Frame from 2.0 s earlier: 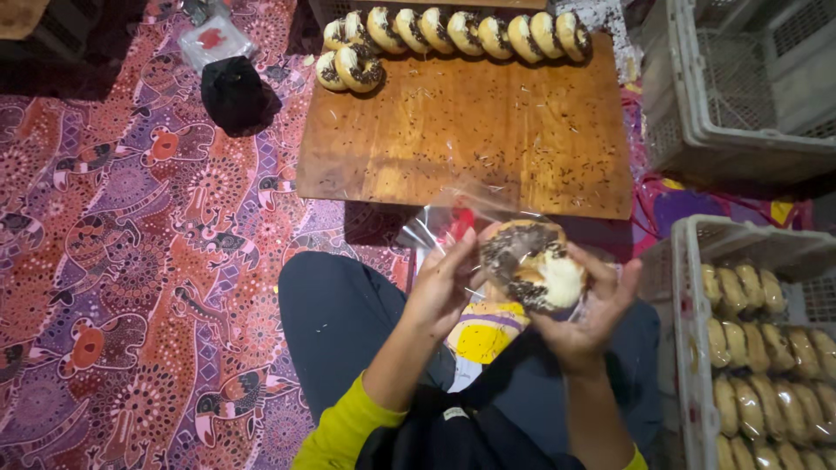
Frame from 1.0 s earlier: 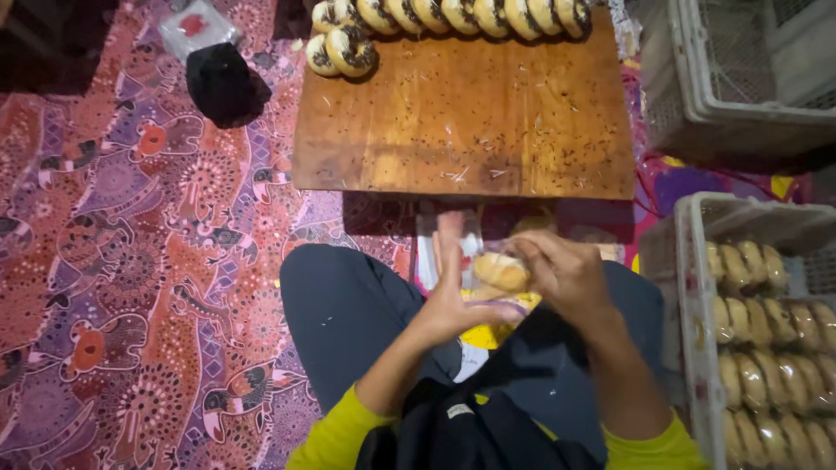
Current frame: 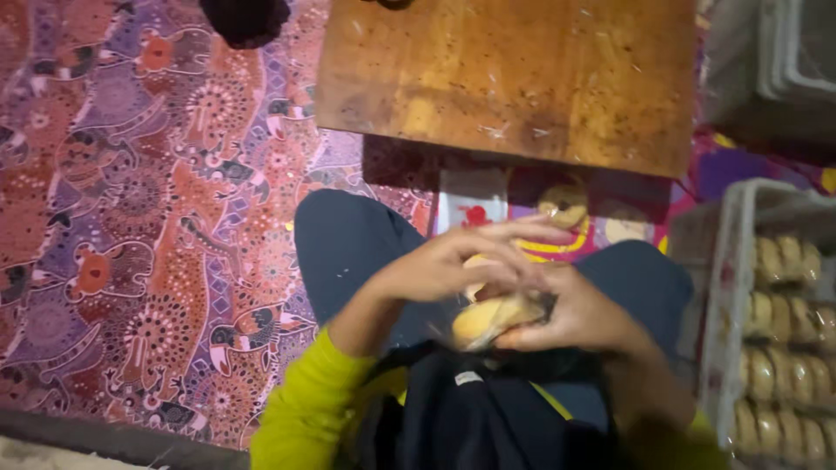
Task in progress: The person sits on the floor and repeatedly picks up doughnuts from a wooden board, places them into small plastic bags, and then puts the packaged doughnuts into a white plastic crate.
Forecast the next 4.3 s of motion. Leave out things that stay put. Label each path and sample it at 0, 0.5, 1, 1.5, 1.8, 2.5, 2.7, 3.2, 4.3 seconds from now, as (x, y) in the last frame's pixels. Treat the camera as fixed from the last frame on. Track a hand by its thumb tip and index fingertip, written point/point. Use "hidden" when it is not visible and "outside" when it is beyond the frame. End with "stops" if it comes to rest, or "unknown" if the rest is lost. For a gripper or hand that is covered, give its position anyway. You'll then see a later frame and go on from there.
chocolate and cheese doughnut: (498, 317) (328, 232) (393, 266) (566, 209) stops
chocolate and cheese doughnut: outside outside outside outside outside outside outside (622, 98) (502, 203)
clear plastic bag with red logo: (498, 320) (329, 236) (393, 268) (565, 210) stops
clear plastic bag with red logo: (472, 204) (472, 204) (472, 204) (460, 211) (462, 219) (396, 197) (371, 224) (398, 194) (506, 206)
left hand: (483, 274)/(528, 274) (312, 270)/(307, 266) (368, 290)/(365, 276) (448, 240)/(435, 188) (443, 237)/(430, 194) (360, 198)/(377, 197) (340, 225)/(357, 227) (365, 197)/(380, 195) (503, 209)/(510, 186)
right hand: (511, 339)/(490, 291) (371, 233)/(367, 232) (428, 257)/(429, 241) (460, 213)/(462, 202) (436, 213)/(443, 212) outside outside (629, 139)/(697, 87) (543, 246)/(644, 177)

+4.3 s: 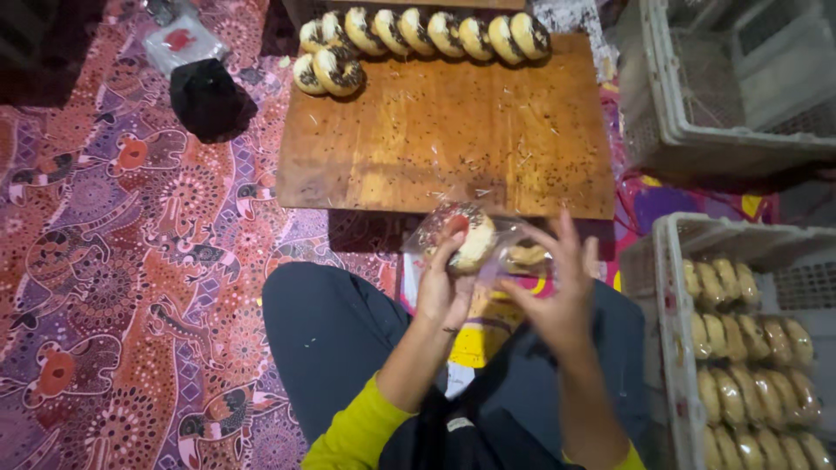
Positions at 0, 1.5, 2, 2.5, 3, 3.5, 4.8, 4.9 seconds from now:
chocolate and cheese doughnut: (525, 252) (525, 252) (525, 252) (555, 272) (592, 298) hidden hidden hidden
chocolate and cheese doughnut: (468, 240) (435, 334) (319, 309) (524, 264) (563, 343) (781, 302) hidden hidden
clear plastic bag with red logo: (525, 253) (525, 253) (525, 253) (555, 273) (593, 298) hidden hidden hidden
clear plastic bag with red logo: (460, 238) (419, 325) (309, 300) (530, 254) (604, 319) (796, 285) hidden hidden
clear plastic bag with red logo: (439, 261) (439, 261) (439, 261) (439, 261) (439, 261) (439, 261) (416, 275) (419, 278)
left hand: (460, 242)/(466, 222) (383, 287)/(399, 289) (293, 332)/(294, 336) (489, 264)/(487, 256) (536, 327)/(539, 303) (405, 374)/(405, 358) (424, 287)/(423, 266) (424, 289)/(421, 263)
right hand: (493, 269)/(562, 203) (446, 284)/(430, 286) (343, 295)/(345, 297) (539, 255)/(551, 243) (609, 331)/(623, 294) (830, 297)/outside (427, 251)/(437, 237) (429, 250)/(436, 233)

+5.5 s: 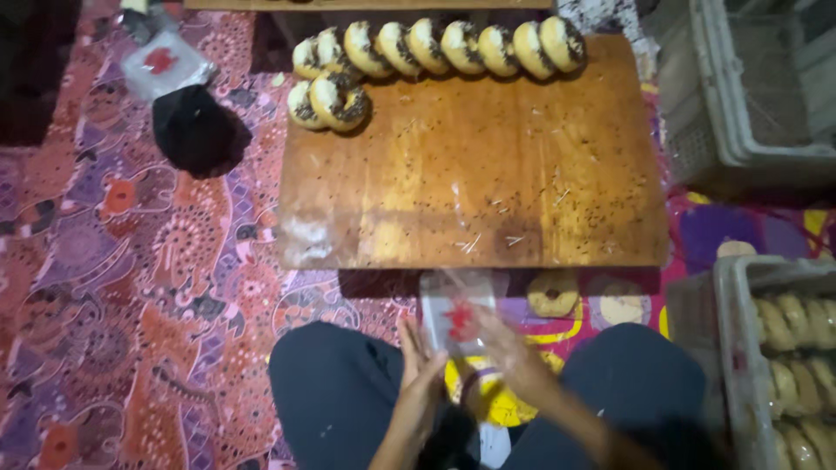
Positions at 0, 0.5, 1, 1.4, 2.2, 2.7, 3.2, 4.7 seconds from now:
chocolate and cheese doughnut: (562, 44) (561, 44) (578, 181) (558, 247) (579, 383) (573, 394) (554, 384) outside
clear plastic bag with red logo: (457, 317) (364, 353) (366, 342) (446, 302) (512, 401) (536, 389) (553, 417) outside
left hand: (436, 343)/(402, 312) (336, 336)/(351, 327) (343, 319)/(359, 315) (417, 273)/(435, 261) (497, 409)/(488, 293) (533, 395)/(495, 299) (521, 406)/(503, 313) (494, 457)/(503, 443)
right hand: (493, 341)/(472, 322) (548, 35)/(619, 36) (589, 214)/(631, 154) (547, 284)/(637, 207) (571, 436)/(691, 360) (558, 448)/(677, 389) (542, 443)/(663, 375) (590, 407)/(589, 396)

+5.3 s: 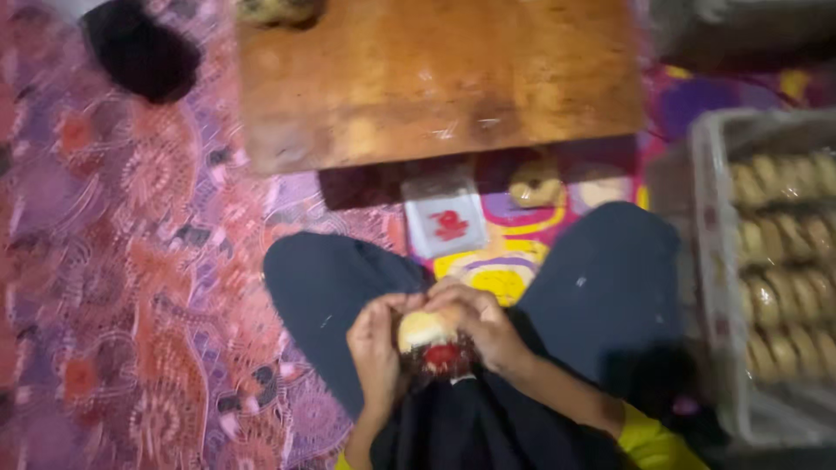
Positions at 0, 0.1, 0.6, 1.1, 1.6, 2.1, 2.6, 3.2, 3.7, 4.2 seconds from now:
chocolate and cheese doughnut: (435, 343) (400, 317) (317, 295) (520, 186) (575, 264) (714, 173) hidden hidden hidden hidden
chocolate and cheese doughnut: (290, 8) (290, 8) (290, 8) (290, 8) (290, 8) (290, 8) (290, 8) (290, 8) outside (331, 96)
doughnut in clear wrapper: (534, 184) (534, 184) (534, 184) (520, 199) (587, 294) (711, 146) (723, 158) stops
clear plastic bag with red logo: (435, 346) (400, 319) (315, 298) (520, 186) (575, 264) (714, 173) hidden hidden hidden hidden
clear plastic bag with red logo: (444, 217) (444, 217) (444, 217) (444, 217) (444, 217) (444, 217) (444, 217) (418, 215) (251, 251) (255, 266)
left hand: (379, 299)/(400, 292) (345, 296)/(360, 287) (296, 314)/(293, 316) (507, 183)/(486, 175) (525, 252)/(557, 278) (330, 284)/(319, 262) (411, 228)/(388, 197) (404, 233)/(362, 199) (231, 242)/(245, 231) (245, 260)/(258, 244)
right hand: (438, 296)/(423, 294) (409, 260)/(395, 268) (353, 276)/(355, 274) (527, 183)/(533, 179) (593, 283)/(588, 240) (719, 147)/(711, 153) (489, 210)/(479, 201) (411, 226)/(412, 224) (245, 34)/outside (376, 131)/(396, 55)

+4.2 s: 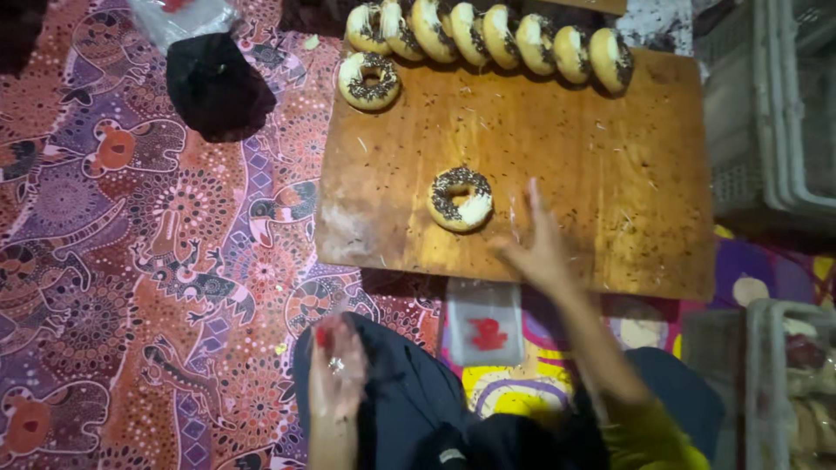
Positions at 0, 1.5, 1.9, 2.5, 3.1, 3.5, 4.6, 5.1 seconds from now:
chocolate and cheese doughnut: (460, 198) outside outside outside (404, 416) (574, 323) (608, 316) (608, 316)
chocolate and cheese doughnut: (370, 81) (370, 81) (370, 81) (370, 81) (370, 81) (370, 81) (370, 81) (409, 126)
clear plastic bag with red logo: (337, 352) outside outside outside (403, 418) (576, 325) (608, 316) (608, 316)
clear plastic bag with red logo: (485, 326) (485, 326) (485, 326) (485, 326) (485, 326) (485, 326) (364, 360) (348, 369)
left hand: (318, 335)/(332, 318) (592, 414)/(603, 406) outside (503, 467)/(523, 455) (378, 440)/(369, 424) (487, 368)/(478, 330) (309, 344)/(329, 331) (299, 353)/(319, 338)
right hand: (498, 244)/(537, 179) (678, 443)/(669, 415) (711, 421)/(730, 404) outside (441, 392)/(446, 387) (586, 310)/(596, 304) (485, 429)/(453, 370) (396, 158)/(445, 87)

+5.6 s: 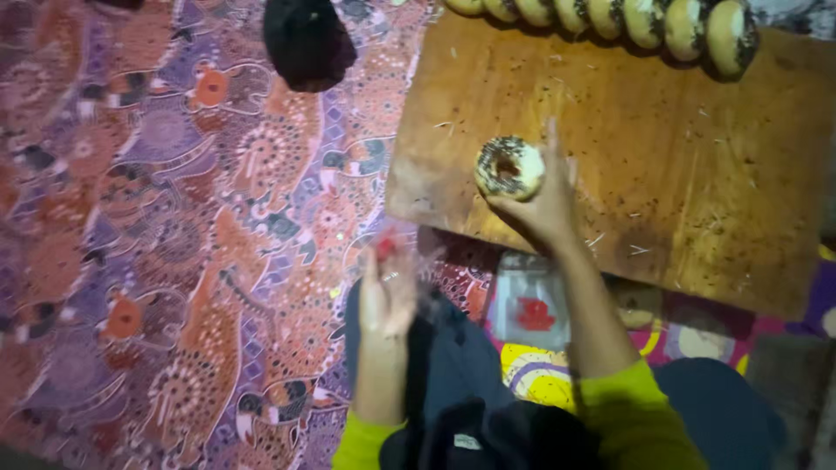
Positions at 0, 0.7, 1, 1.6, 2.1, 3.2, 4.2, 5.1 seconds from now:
chocolate and cheese doughnut: (634, 304) (634, 304) (634, 304) (634, 304) (634, 304) (634, 304) outside outside
chocolate and cheese doughnut: (509, 170) (641, 382) (644, 375) outside outside (481, 365) outside hidden
clear plastic bag with red logo: (634, 304) (634, 304) (634, 304) (634, 304) (634, 304) (634, 304) outside outside
clear plastic bag with red logo: (389, 268) (592, 345) (634, 358) outside outside (480, 365) outside hidden
left hand: (365, 249)/(384, 239) (579, 325)/(564, 291) (612, 343)/(623, 344) (613, 414)/(630, 410) outside (444, 384)/(441, 365) (691, 464)/(702, 465) (500, 344)/(501, 334)
right hand: (482, 210)/(556, 126) (600, 386)/(723, 327) (618, 396)/(736, 353) outside/(712, 454) (661, 460)/(685, 388) (500, 345)/(499, 319) outside (805, 385)/(789, 373)

